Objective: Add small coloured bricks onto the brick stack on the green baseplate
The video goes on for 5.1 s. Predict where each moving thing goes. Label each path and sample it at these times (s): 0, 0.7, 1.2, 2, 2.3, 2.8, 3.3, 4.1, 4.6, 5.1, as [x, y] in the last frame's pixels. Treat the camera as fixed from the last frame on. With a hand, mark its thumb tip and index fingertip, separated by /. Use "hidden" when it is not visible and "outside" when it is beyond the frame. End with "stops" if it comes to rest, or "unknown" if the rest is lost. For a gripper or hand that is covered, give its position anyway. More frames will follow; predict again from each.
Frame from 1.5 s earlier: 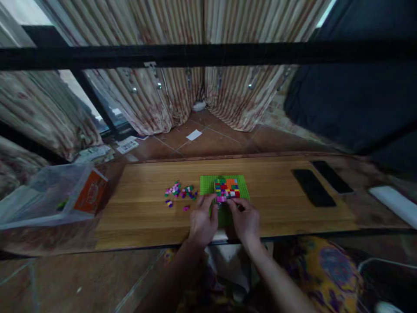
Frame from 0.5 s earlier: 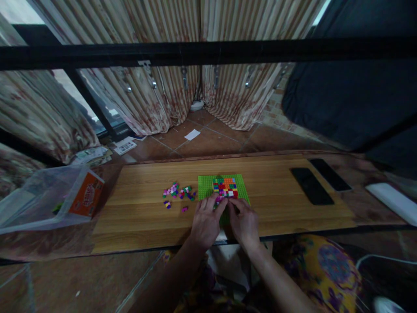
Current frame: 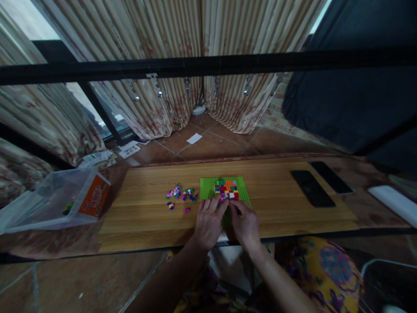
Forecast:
small dark green brick: hidden hidden [195, 197] [234, 200] [230, 198] [229, 198] [228, 198] hidden hidden hidden
small dark blue brick: hidden [192, 199] [192, 199] [192, 199] [192, 199] [192, 199] [192, 199] [192, 200] [190, 208] [228, 203]
left hand: [218, 213]/[228, 202] [160, 218]/[161, 207] [165, 218]/[169, 208] stops
right hand: [232, 204]/[227, 203] [202, 218]/[197, 219] [198, 198]/[194, 197] [236, 201]/[233, 200] [232, 199]/[229, 198] [230, 197]/[232, 194] [228, 196]/[232, 194] [195, 202]/[193, 201] [193, 210]/[189, 210] [232, 204]/[229, 203]

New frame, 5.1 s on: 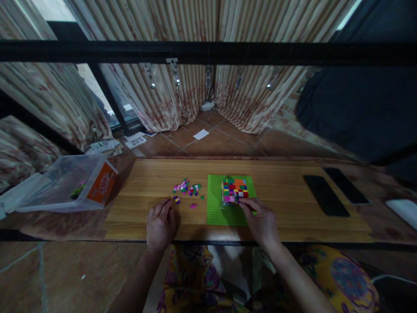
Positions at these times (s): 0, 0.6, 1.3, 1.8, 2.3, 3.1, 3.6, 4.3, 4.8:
small magenta brick: [195, 205] [195, 205] [195, 205] [195, 205] [197, 207] [240, 195] [238, 194] [242, 197] [241, 197]
right hand: [242, 204]/[238, 202] [240, 201]/[237, 202] [246, 205]/[243, 201] [206, 216]/[200, 214] [198, 208]/[194, 210] [244, 198]/[238, 196] [243, 199]/[234, 196] [247, 196]/[241, 198] [244, 197]/[238, 199]

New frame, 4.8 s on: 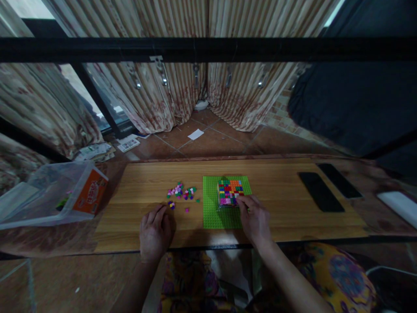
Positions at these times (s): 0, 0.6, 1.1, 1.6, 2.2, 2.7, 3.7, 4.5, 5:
small magenta brick: [187, 210] [187, 210] [186, 210] [237, 212] [235, 202] [237, 202] [236, 201] hidden hidden
right hand: [240, 199]/[234, 201] [222, 217]/[215, 214] [187, 212]/[185, 217] [238, 215]/[235, 214] [237, 203]/[234, 203] [241, 202]/[238, 200] [237, 198]/[243, 202] [195, 194]/[189, 195] [190, 197]/[186, 199]

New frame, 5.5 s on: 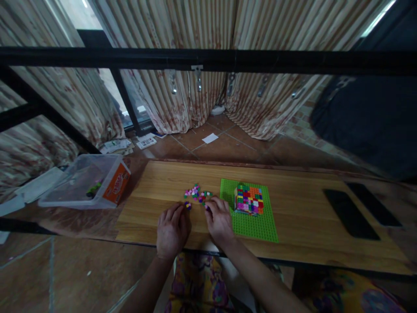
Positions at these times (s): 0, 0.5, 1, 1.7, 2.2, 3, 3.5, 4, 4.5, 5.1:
small pink brick: hidden [193, 201] [202, 217] [259, 207] [260, 206] [261, 205] [259, 206] [259, 207] [257, 209] hidden
right hand: [209, 210]/[204, 205] [196, 200]/[195, 200] [204, 216]/[201, 218] [263, 208]/[255, 205] [264, 207]/[258, 207] [262, 204]/[262, 205] [260, 205]/[263, 205] [258, 205]/[263, 205] [272, 206]/[271, 208] [201, 193]/[197, 194]

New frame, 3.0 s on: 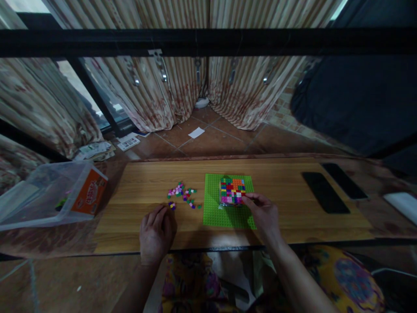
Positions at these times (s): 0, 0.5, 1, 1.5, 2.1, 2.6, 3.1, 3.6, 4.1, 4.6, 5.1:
small pale pink brick: hidden hidden hidden hidden hidden [171, 195] [183, 214] [246, 209] [240, 202] stops
right hand: [243, 196]/[245, 196] [241, 197]/[245, 196] [240, 197]/[245, 196] [252, 197]/[252, 199] [184, 192]/[180, 194] [170, 194]/[170, 197] [181, 214]/[179, 215] [249, 212]/[246, 208] [242, 202]/[241, 202] [243, 203]/[241, 201] [242, 204]/[239, 205]

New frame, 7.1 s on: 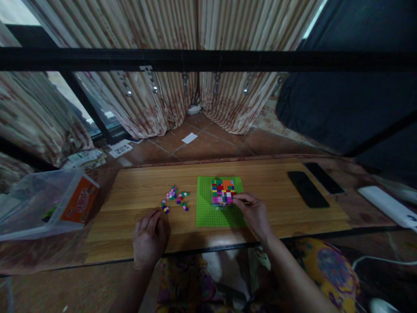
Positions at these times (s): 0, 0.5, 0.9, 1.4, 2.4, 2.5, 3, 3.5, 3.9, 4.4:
small dark brick: hidden hidden hidden hidden hidden [188, 204] [184, 207] [229, 195] stops
right hand: [233, 199]/[233, 199] [233, 199]/[237, 196] [228, 196]/[233, 195] [224, 196]/[227, 193] [193, 212]/[187, 212] [192, 208]/[184, 207] [189, 210]/[182, 210] [232, 196]/[227, 194] [225, 194]/[226, 192] [227, 191]/[228, 191]

